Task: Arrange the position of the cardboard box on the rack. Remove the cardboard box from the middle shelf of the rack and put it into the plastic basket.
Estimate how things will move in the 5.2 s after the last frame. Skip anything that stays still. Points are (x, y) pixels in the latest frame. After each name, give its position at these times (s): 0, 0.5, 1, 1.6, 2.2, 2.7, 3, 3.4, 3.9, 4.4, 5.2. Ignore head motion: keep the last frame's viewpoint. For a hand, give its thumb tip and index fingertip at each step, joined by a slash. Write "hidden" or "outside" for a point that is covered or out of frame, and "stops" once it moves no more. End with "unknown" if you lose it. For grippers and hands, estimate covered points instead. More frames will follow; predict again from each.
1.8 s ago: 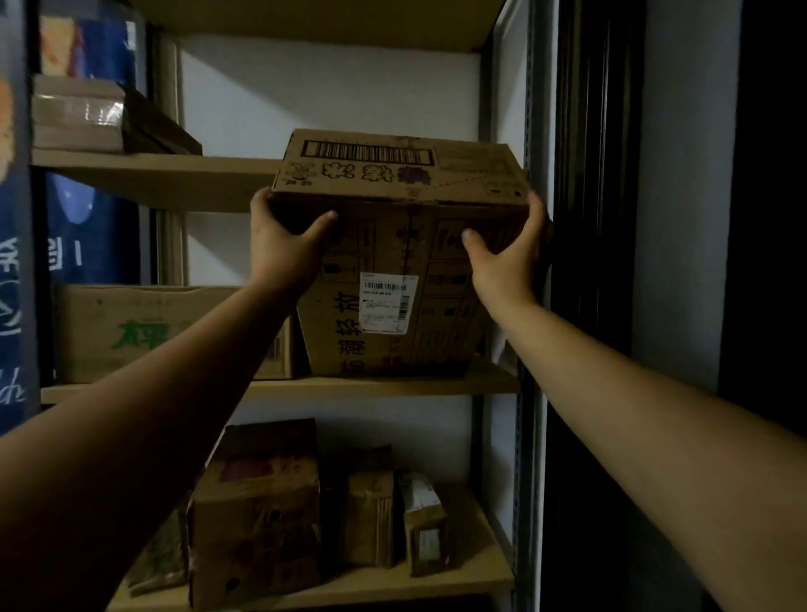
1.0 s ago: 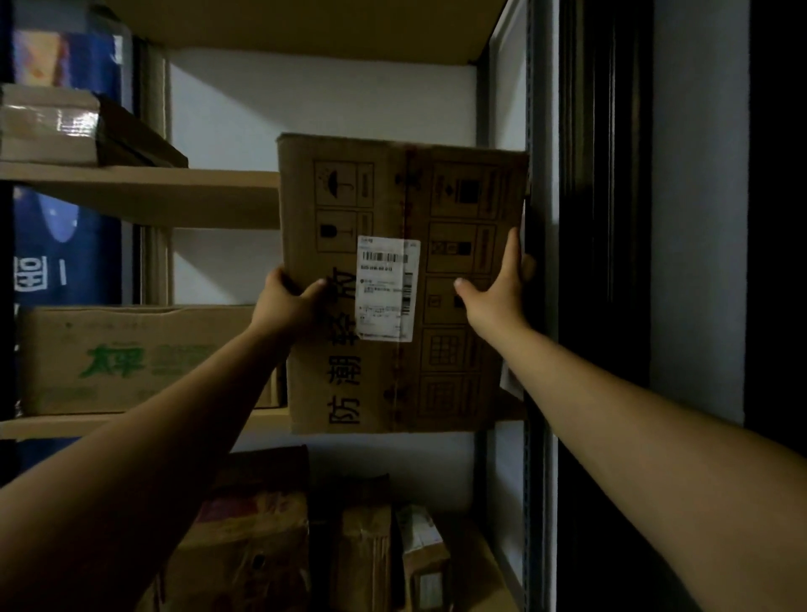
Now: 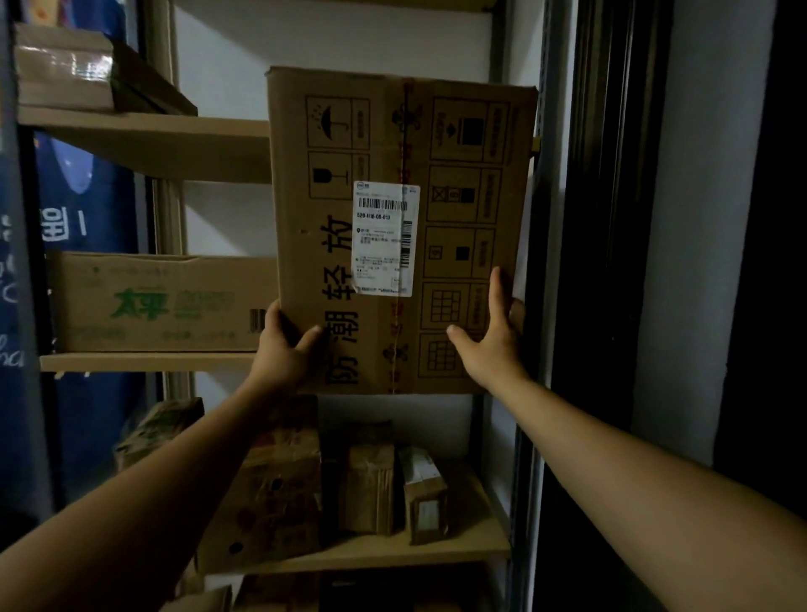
large cardboard carton with black print: (398, 236) (393, 295) (396, 334) (394, 334) (391, 312) stops
small narrow cardboard box with white label: (424, 495) (424, 495) (424, 495) (424, 495) (424, 495) (424, 495) (424, 495) (422, 486) (430, 495) (441, 471) (464, 486)
left hand: (319, 324)/(290, 296) (307, 357)/(288, 337) (341, 353)/(300, 303) (346, 284)/(342, 267) (356, 344)/(364, 287) (373, 466)/(381, 413) (409, 488)/(398, 441) (416, 489)/(414, 492) (423, 498)/(420, 494) (439, 523)/(419, 489) (459, 490)/(456, 480)
right hand: (452, 322)/(499, 263) (453, 352)/(493, 306) (452, 324)/(472, 303) (404, 330)/(412, 282) (420, 339)/(423, 296) (421, 427)/(425, 381) (427, 464)/(439, 427) (429, 476)/(442, 459) (434, 493)/(433, 487) (447, 525)/(454, 499) (471, 489)/(474, 474)

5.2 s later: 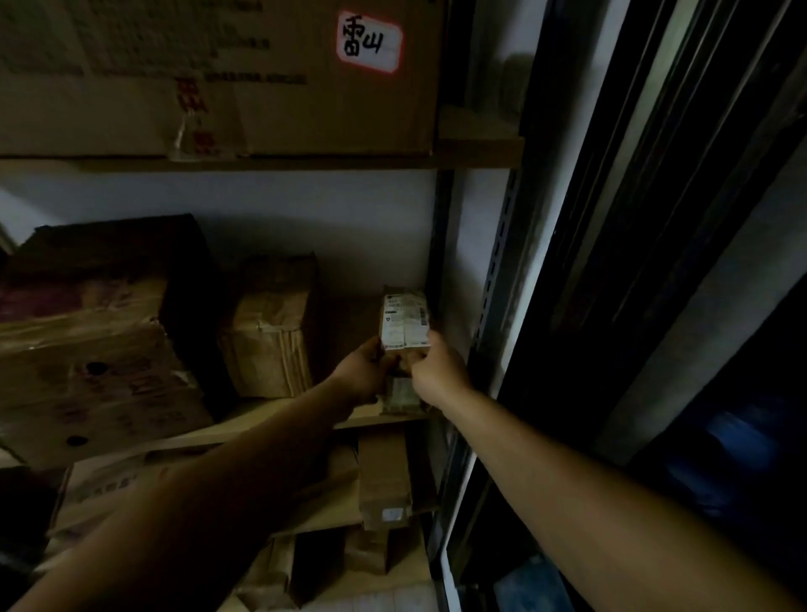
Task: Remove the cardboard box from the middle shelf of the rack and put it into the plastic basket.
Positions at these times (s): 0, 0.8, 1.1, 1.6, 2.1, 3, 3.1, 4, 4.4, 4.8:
flat brown cardboard box with white and blue label: (270, 331) (267, 329) (271, 334) (268, 334) (271, 373) (279, 359) (278, 358) (282, 357) (284, 357) (271, 370)
left hand: (396, 350)/(396, 333) (269, 333)/(253, 300) (252, 336)/(250, 337) (255, 393)/(240, 347) (247, 353)/(249, 352) (253, 318)/(244, 321) (247, 319)/(242, 322) (257, 375)/(252, 316) (240, 359)/(242, 322) (245, 357)/(224, 339)
right hand: (415, 347)/(421, 324) (274, 339)/(290, 295) (282, 333)/(323, 310) (286, 368)/(317, 350) (267, 349)/(302, 340) (285, 316)/(317, 306) (276, 318)/(316, 307) (266, 321)/(321, 276) (264, 331)/(320, 277) (286, 314)/(324, 282)

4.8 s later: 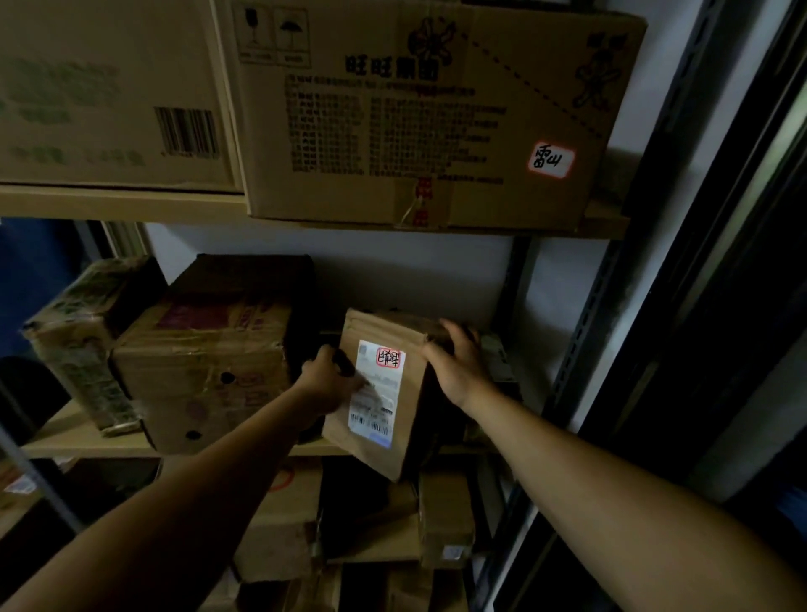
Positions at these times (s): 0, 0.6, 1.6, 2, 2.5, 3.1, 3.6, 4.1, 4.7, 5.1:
flat brown cardboard box with white and blue label: (386, 391) (398, 390) (352, 408) (285, 524) (2, 537) outside outside outside outside outside
left hand: (364, 378)/(343, 361) (385, 407)/(367, 383) (288, 413)/(252, 368) (173, 504)/(174, 421) outside outside unknown
right hand: (417, 343)/(435, 319) (428, 347)/(448, 312) (463, 406)/(462, 410) (413, 471)/(482, 382) (213, 557)/(267, 485) outside outside outside outside outside

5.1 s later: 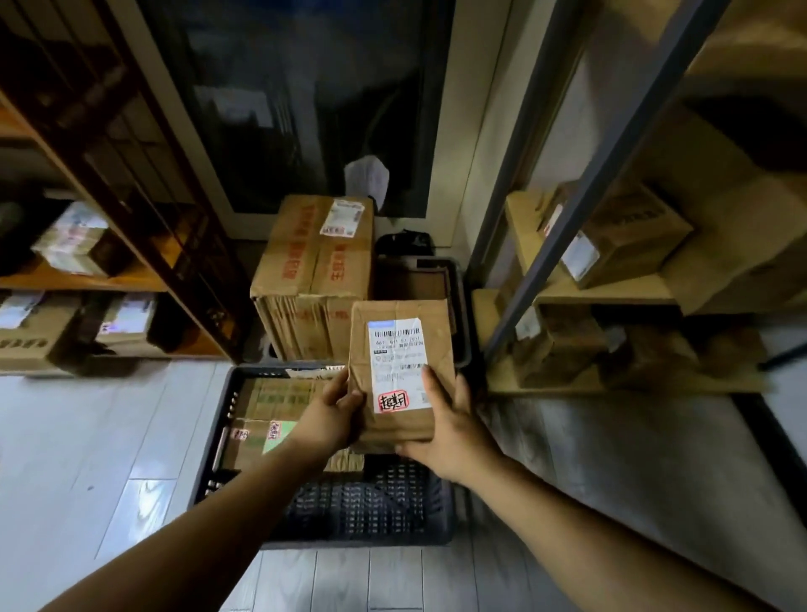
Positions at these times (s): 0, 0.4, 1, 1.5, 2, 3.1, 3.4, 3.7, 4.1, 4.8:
flat brown cardboard box with white and blue label: (401, 370) (401, 404) (401, 427) (399, 425) (396, 428) (395, 443) (401, 445) stops
left hand: (356, 390)/(358, 365) (370, 419)/(374, 399) (376, 444)/(379, 428) (378, 446)/(364, 422) (378, 447)/(362, 415) (352, 433)/(337, 403) (351, 434)/(330, 399) (345, 422)/(312, 371) (374, 379)/(321, 276) unknown
right hand: (393, 443)/(430, 358) (394, 456)/(420, 399) (397, 470)/(418, 424) (395, 465)/(415, 422) (396, 460)/(410, 422) (398, 468)/(405, 433) (424, 452)/(430, 418) (466, 447)/(470, 400) (618, 409)/(625, 348) unknown

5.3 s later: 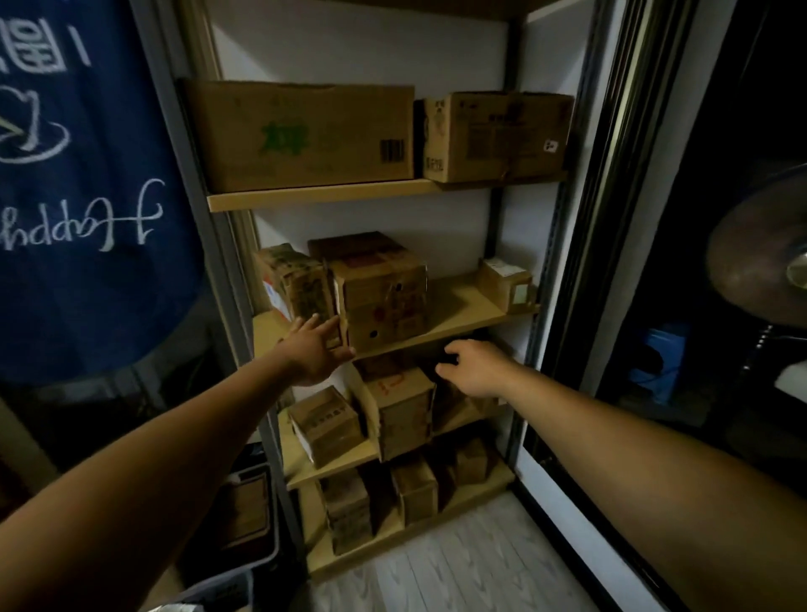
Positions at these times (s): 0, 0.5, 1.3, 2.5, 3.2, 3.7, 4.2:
cardboard box with purple print and holes: (372, 290) (372, 290) (382, 275) (413, 293) (424, 293) (420, 261) (428, 253)
left hand: (355, 347)/(336, 311) (363, 285)/(348, 258) (374, 287)/(358, 260) (410, 340)/(373, 321) (398, 289)/(382, 283) (390, 267)/(377, 247) (398, 265)/(381, 249)
right hand: (433, 363)/(444, 344) (419, 295)/(426, 284) (405, 277)/(406, 254) (447, 326)/(454, 293) (453, 270)/(465, 258) (453, 249)/(463, 228) (460, 258)/(477, 220)

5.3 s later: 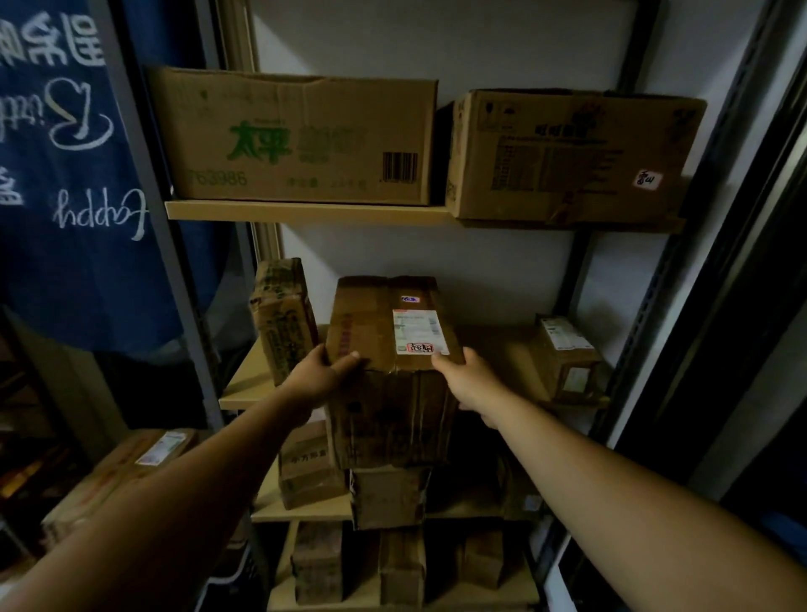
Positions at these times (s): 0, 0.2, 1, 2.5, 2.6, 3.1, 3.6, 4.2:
cardboard box with purple print and holes: (390, 366) (387, 364) (393, 377) outside outside outside outside outside
left hand: (361, 352)/(345, 348) (353, 383)/(329, 359) (355, 472)/(331, 398) outside outside outside outside outside
right hand: (433, 350)/(443, 350) (422, 382)/(436, 366) (433, 467)/(464, 411) outside/(14, 537) outside outside outside outside

